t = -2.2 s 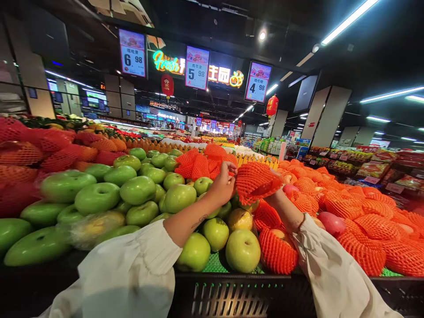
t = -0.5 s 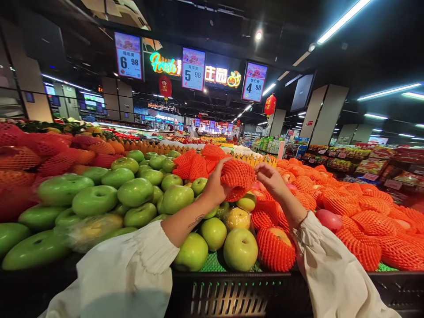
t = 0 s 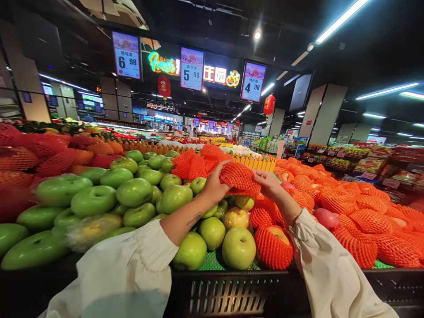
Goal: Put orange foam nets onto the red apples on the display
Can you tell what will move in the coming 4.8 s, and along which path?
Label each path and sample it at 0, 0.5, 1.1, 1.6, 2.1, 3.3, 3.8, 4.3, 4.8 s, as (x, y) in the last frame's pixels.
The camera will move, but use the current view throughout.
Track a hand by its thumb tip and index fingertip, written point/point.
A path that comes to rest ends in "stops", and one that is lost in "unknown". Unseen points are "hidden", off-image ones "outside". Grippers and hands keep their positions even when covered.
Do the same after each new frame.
apple wrapped in orange foam net: (239, 178) (241, 179) (239, 176) (245, 179) (249, 180) (246, 180) (254, 173) (298, 178) (285, 179)
left hand: (232, 185)/(231, 163) (243, 183)/(234, 164) (244, 184)/(232, 164) (242, 196)/(238, 167) (236, 177)/(240, 169) (228, 177)/(235, 172) (234, 185)/(236, 168) (235, 185)/(233, 169) (235, 186)/(234, 171)
right hand: (253, 175)/(253, 179) (251, 172)/(250, 172) (241, 192)/(239, 171) (242, 198)/(246, 169) (244, 197)/(248, 169) (242, 195)/(246, 168) (248, 185)/(256, 163) (300, 169)/(305, 178) (275, 176)/(288, 185)

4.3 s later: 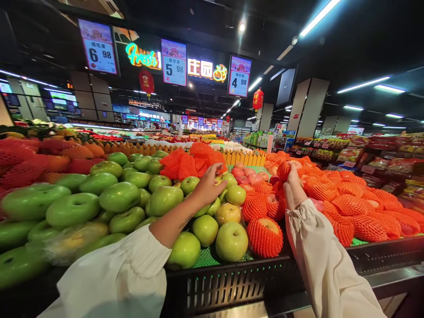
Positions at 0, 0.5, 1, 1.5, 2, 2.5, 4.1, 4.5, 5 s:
apple wrapped in orange foam net: (286, 170) (273, 172) (273, 173) (271, 176) (271, 176) (271, 176) hidden hidden hidden
dark red apple: (316, 205) (316, 205) (316, 205) (316, 205) (316, 205) (316, 205) (316, 205) (308, 203) (268, 141)
orange foam net: hidden hidden hidden hidden hidden hidden (221, 170) (220, 177) (223, 178)
left hand: (226, 181)/(223, 166) (226, 183)/(225, 168) (226, 183)/(225, 168) (224, 179)/(227, 170) (199, 172)/(195, 167) (205, 178)/(193, 179) (214, 172)/(210, 169) (208, 179)/(211, 172) (214, 181)/(219, 177)
right hand: (288, 162)/(293, 170) (265, 170)/(278, 177) (272, 171)/(281, 175) (264, 169)/(282, 179) (263, 168)/(269, 167) (242, 183)/(245, 185) unknown

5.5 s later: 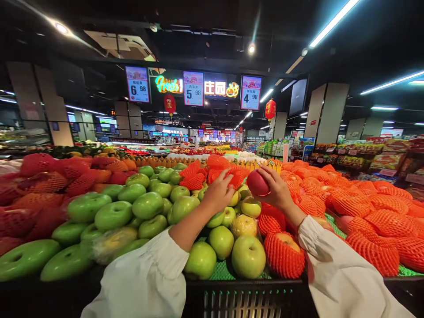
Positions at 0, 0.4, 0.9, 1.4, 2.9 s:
dark red apple: (258, 183) (250, 190) (242, 191) (244, 194) (250, 197)
orange foam net: (236, 177) (248, 164) (245, 168) (250, 177) (252, 165)
left hand: (231, 187)/(234, 178) (256, 214)/(239, 175) (250, 203)/(239, 176) (246, 207)/(249, 178) (259, 215)/(247, 181)
right hand: (253, 192)/(257, 170) (250, 195)/(246, 184) (251, 188)/(240, 181) (256, 183)/(256, 183) (259, 183)/(253, 181)

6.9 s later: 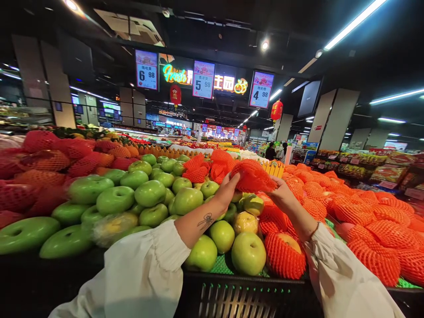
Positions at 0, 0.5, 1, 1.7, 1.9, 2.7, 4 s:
dark red apple: (250, 181) (252, 184) (256, 189) (259, 194) (256, 189) stops
orange foam net: (252, 176) (256, 180) (261, 187) (262, 193) (258, 187) (258, 186) (257, 191)
left hand: (243, 171)/(242, 173) (246, 176)/(245, 180) (254, 180)/(250, 185) (258, 185)/(258, 186) (255, 182)/(252, 180) (245, 169)/(236, 176) (256, 209)/(248, 174)
right hand: (261, 191)/(264, 183) (268, 185)/(266, 178) (265, 184)/(264, 180) (275, 177)/(260, 179) (274, 188)/(256, 173) (263, 198)/(257, 173) (271, 180)/(250, 181)

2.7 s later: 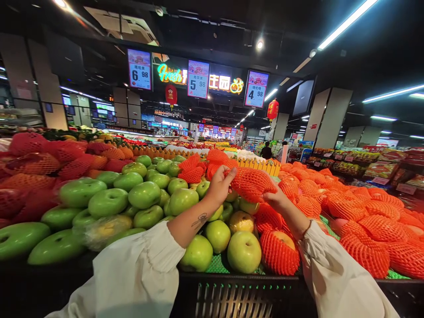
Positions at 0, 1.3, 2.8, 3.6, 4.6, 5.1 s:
dark red apple: (253, 185) (252, 189) (335, 222) hidden hidden hidden
orange foam net: (253, 185) (252, 189) (335, 222) (324, 221) hidden hidden
left hand: (239, 168)/(231, 176) (252, 208)/(243, 173) (249, 196)/(249, 172) stops
right hand: (258, 196)/(252, 173) (265, 178)/(245, 181) (331, 229)/(331, 214) (307, 231)/(314, 228) (308, 230)/(321, 228) unknown

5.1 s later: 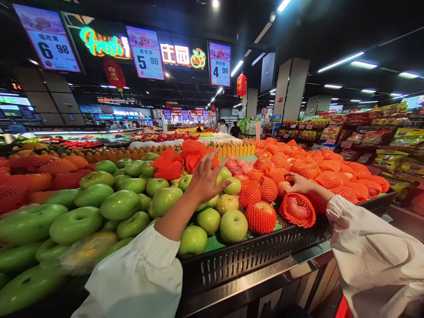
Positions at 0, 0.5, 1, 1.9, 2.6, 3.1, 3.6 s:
pale red-yellow apple: (284, 188) (284, 188) (287, 185) (232, 183) (221, 173) stops
red apple in loose orange net: (297, 210) (297, 210) (297, 210) hidden (290, 204) (290, 205) (294, 210)
left hand: (231, 182)/(227, 160) (231, 182)/(227, 160) (231, 182)/(228, 160) (231, 198)/(237, 169) (228, 181)/(224, 159) stops

